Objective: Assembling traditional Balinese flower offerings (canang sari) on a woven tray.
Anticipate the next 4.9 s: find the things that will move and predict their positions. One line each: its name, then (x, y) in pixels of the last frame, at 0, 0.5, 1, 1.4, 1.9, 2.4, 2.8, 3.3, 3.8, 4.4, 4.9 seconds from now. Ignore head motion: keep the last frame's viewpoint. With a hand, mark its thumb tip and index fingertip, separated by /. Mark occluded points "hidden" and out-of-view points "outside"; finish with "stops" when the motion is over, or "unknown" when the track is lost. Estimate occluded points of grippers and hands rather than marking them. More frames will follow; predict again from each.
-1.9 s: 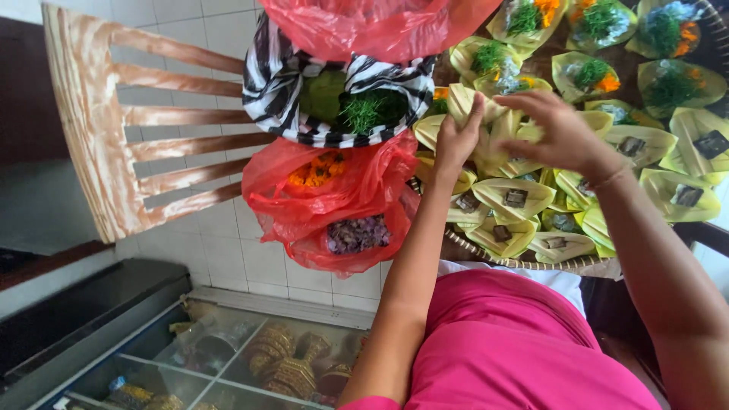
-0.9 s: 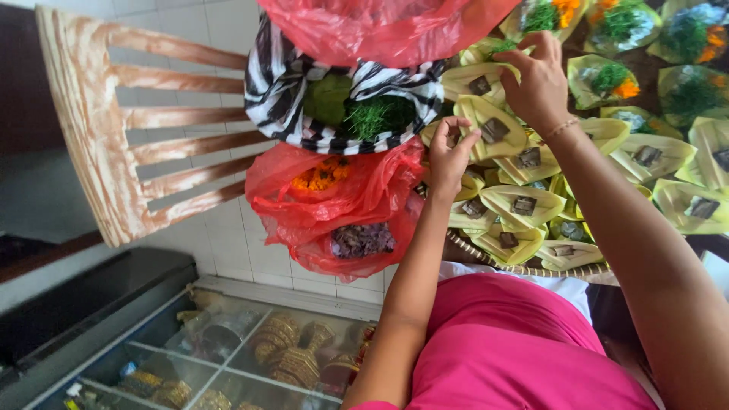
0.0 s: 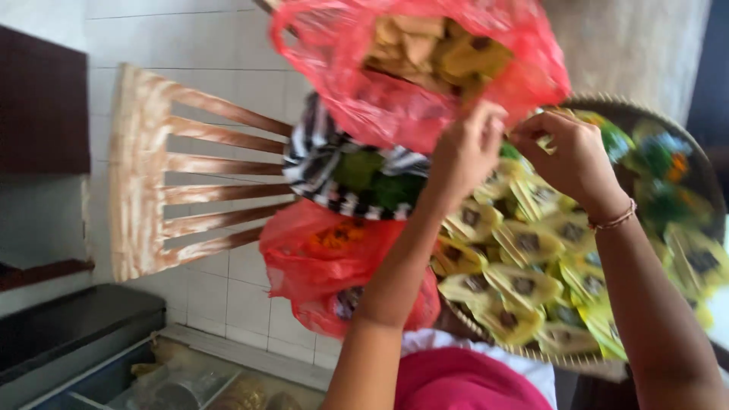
large red plastic bag of leaf trays: (416, 68) (452, 65) (450, 56) (432, 41) (417, 79) stops
stack of palm-leaf trays: hidden hidden hidden (428, 42) (466, 154) (433, 274) (481, 321) (598, 302) (564, 244) (578, 223) (581, 217)
palm-leaf offering tray: hidden hidden hidden hidden hidden hidden hidden hidden (647, 195) (625, 203) (625, 203)
palm-leaf offering tray: hidden hidden hidden hidden hidden hidden hidden hidden hidden (703, 262) outside
left hand: (503, 128)/(501, 119) (386, 72)/(387, 41) (388, 91)/(384, 55) (387, 50)/(363, 5) (423, 166)/(379, 119) (432, 302)/(404, 255) (479, 330)/(479, 296) (596, 312)/(597, 281) (564, 240)/(554, 223) (563, 213)/(566, 205) (558, 208)/(567, 202)
right hand: (514, 139)/(520, 131) (410, 30)/(410, 23) (404, 36)/(406, 31) (422, 13)/(424, 10) (465, 158)/(461, 141) (428, 315)/(440, 258) (481, 345)/(509, 298) (613, 290)/(653, 272) (699, 192)/(693, 181) (658, 253)/(660, 224) (727, 238)/outside

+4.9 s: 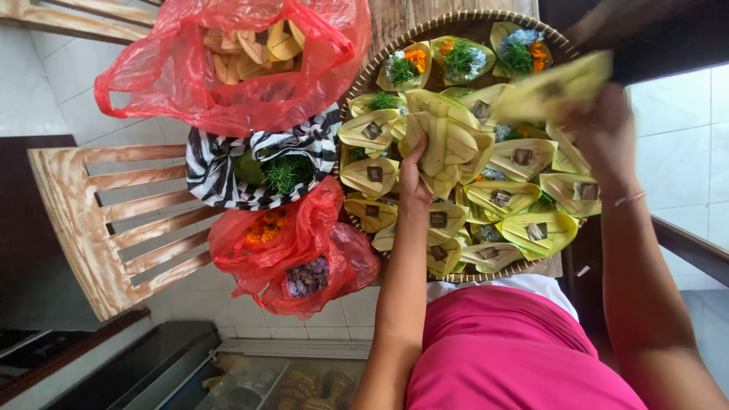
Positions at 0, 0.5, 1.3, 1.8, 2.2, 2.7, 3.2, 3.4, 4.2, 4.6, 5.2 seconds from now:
stack of palm-leaf trays: (447, 137) (475, 127) (471, 117) (468, 113) (461, 117) (435, 111) (442, 113) (424, 104) (412, 131) (387, 125) (372, 121)
palm-leaf offering tray: hidden hidden hidden (477, 71) (511, 50) (529, 51) (569, 44) stops
palm-leaf offering tray: hidden hidden hidden hidden (466, 73) (444, 78) (471, 53) (489, 26) stops
palm-leaf offering tray: hidden hidden hidden hidden hidden hidden hidden hidden (408, 82) (439, 61) (429, 72)
left hand: (421, 136)/(432, 127) (455, 128)/(462, 119) (453, 114)/(461, 106) (457, 109)/(464, 100) (452, 109)/(460, 101) (426, 112)/(432, 102) (440, 101)/(437, 88) (421, 91)/(422, 84) (399, 108)/(405, 98) (378, 108)/(377, 106) (383, 100)/(385, 96)
right hand: (562, 109)/(568, 103) (555, 114)/(595, 102) (516, 90)/(522, 68) (497, 71)/(494, 68) (534, 33)/(519, 38) (546, 23)/(532, 20) (487, 48)/(491, 30) (502, 25)/(523, 9) (437, 69)/(419, 64) (443, 39)/(440, 37) (414, 98)/(414, 87)

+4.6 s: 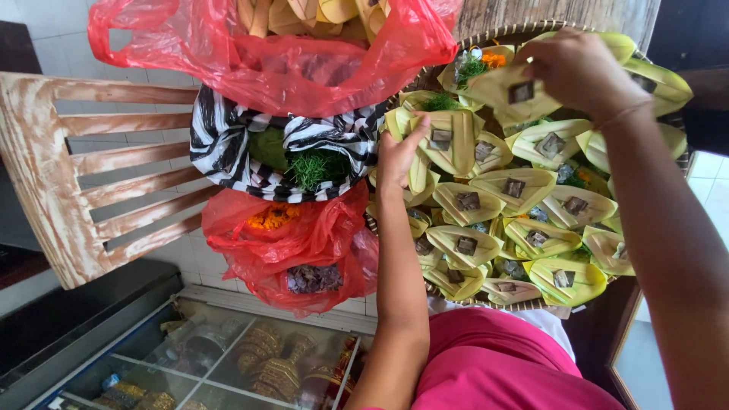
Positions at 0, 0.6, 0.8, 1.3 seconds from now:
stack of palm-leaf trays: (433, 142) (419, 136) (405, 155) (422, 139)
palm-leaf offering tray: (518, 91) (505, 102) stops
palm-leaf offering tray: (447, 139) (460, 129) (462, 83) (433, 93)
left hand: (428, 122)/(425, 118) (440, 117)/(439, 110) (415, 129)/(417, 123) (432, 114)/(425, 106)
right hand: (525, 63)/(522, 59) (471, 121)/(473, 107) (475, 89)/(480, 82) (450, 102)/(483, 86)

